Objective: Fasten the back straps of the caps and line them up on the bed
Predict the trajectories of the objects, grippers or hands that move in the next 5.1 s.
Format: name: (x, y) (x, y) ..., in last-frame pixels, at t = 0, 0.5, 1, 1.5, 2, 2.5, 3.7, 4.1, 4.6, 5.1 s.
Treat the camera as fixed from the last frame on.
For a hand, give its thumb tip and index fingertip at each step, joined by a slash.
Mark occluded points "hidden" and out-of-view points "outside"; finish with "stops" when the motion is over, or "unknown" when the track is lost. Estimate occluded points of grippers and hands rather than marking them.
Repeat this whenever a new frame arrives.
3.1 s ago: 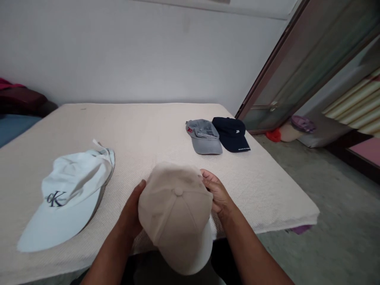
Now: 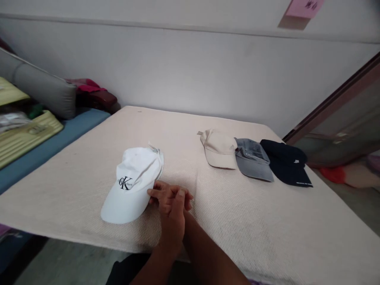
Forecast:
white CK logo cap: (134, 182) (184, 162) (241, 227) (295, 275) outside outside outside outside outside outside
left hand: (185, 189)/(186, 194) (241, 244)/(242, 248) (206, 191)/(212, 190) (251, 250)/(251, 234) (240, 234)/(247, 238) (235, 231)/(241, 239) (238, 239)/(239, 244) (237, 237)/(237, 243) stops
right hand: (154, 194)/(150, 191) (209, 176)/(206, 168) (272, 227)/(262, 216) (313, 262)/(297, 243) (294, 237)/(285, 234) (273, 234)/(271, 232) (264, 243)/(266, 250) (266, 246)/(265, 252) (264, 248)/(263, 254) (260, 246)/(261, 253)

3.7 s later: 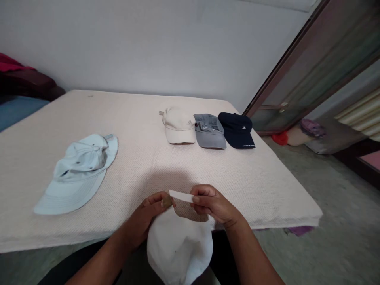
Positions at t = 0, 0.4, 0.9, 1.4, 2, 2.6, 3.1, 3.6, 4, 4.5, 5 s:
left hand: (170, 201)/(172, 205) (171, 200)/(172, 205) (173, 200)/(173, 204) (172, 201)/(171, 205) (176, 204)/(174, 210) (176, 205)/(176, 207) (175, 204)/(173, 209) (177, 207)/(175, 213) (176, 206)/(175, 213) (177, 206)/(175, 215) (177, 208)/(176, 212)
right hand: (193, 199)/(196, 204) (194, 201)/(196, 206) (194, 203)/(195, 208) (192, 202)/(194, 208) (191, 206)/(193, 211) (192, 200)/(193, 206) (189, 203)/(192, 209) (190, 205)/(188, 208) (187, 203)/(189, 209) (186, 203)/(189, 208) (183, 202)/(188, 206)

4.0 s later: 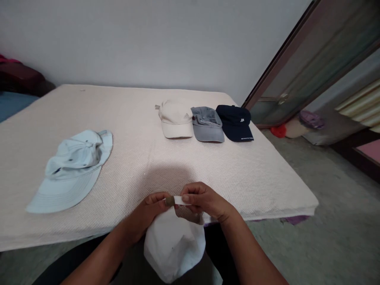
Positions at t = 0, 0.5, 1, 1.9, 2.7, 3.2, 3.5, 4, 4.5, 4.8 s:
left hand: (172, 201)/(171, 208) (174, 201)/(172, 209) (173, 203)/(172, 206) (177, 206)/(182, 199) (173, 203)/(170, 204) (176, 204)/(173, 206) (175, 202)/(173, 208) (177, 204)/(177, 205) (176, 209)/(177, 209) (179, 208)/(180, 208)
right hand: (183, 197)/(186, 203) (182, 198)/(186, 203) (180, 197)/(184, 201) (175, 199)/(173, 196) (186, 193)/(189, 200) (182, 198)/(188, 202) (180, 200)/(184, 203) (180, 199)/(176, 194) (176, 203)/(173, 198) (177, 203)/(174, 198)

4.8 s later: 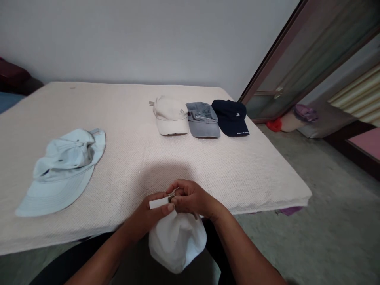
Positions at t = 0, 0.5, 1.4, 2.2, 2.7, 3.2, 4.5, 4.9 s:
white CK logo cap: (177, 237) (177, 237) (178, 235) (169, 193) (229, 169) (243, 163) stops
pale blue polo cap: (62, 170) (62, 170) (62, 170) (62, 170) (62, 170) (62, 170) (42, 173) (74, 173)
left hand: (174, 205)/(175, 205) (172, 200)/(173, 203) (174, 199)/(176, 205) (142, 161)/(149, 158) (183, 167)/(191, 168) (175, 173)/(177, 171) (13, 185)/(10, 184) (74, 184)/(78, 188)
right hand: (171, 200)/(169, 195) (174, 196)/(169, 193) (177, 199)/(172, 192) (221, 192)/(209, 184) (266, 171)/(260, 164) (287, 170)/(285, 163) (140, 180)/(135, 183) (141, 181)/(135, 183)

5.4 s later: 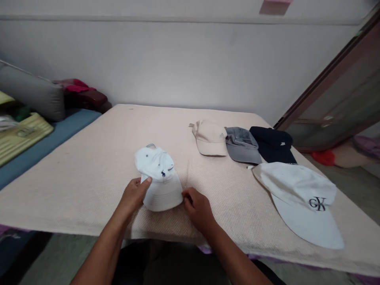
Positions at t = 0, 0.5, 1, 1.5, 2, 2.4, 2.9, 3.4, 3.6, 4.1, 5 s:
pale blue polo cap: (159, 178) (191, 202) (219, 221) (251, 242) (264, 251) (264, 252) (268, 259) (266, 258) (261, 257) stops
left hand: (151, 178)/(150, 179) (174, 203)/(178, 184) (179, 187)/(185, 183) (205, 213)/(210, 205) (221, 204)/(223, 207) (219, 208)/(222, 204) (226, 209)/(228, 217) (214, 205)/(217, 209) (216, 207)/(217, 212) (218, 207)/(220, 207) (224, 213)/(223, 218)
right hand: (187, 199)/(183, 197) (208, 185)/(199, 185) (218, 217)/(208, 203) (233, 206)/(219, 198) (245, 191)/(238, 190) (246, 195)/(241, 193) (233, 201)/(230, 209) (238, 204)/(238, 211) (233, 204)/(234, 210) (232, 204)/(231, 210) (230, 209)/(227, 213)

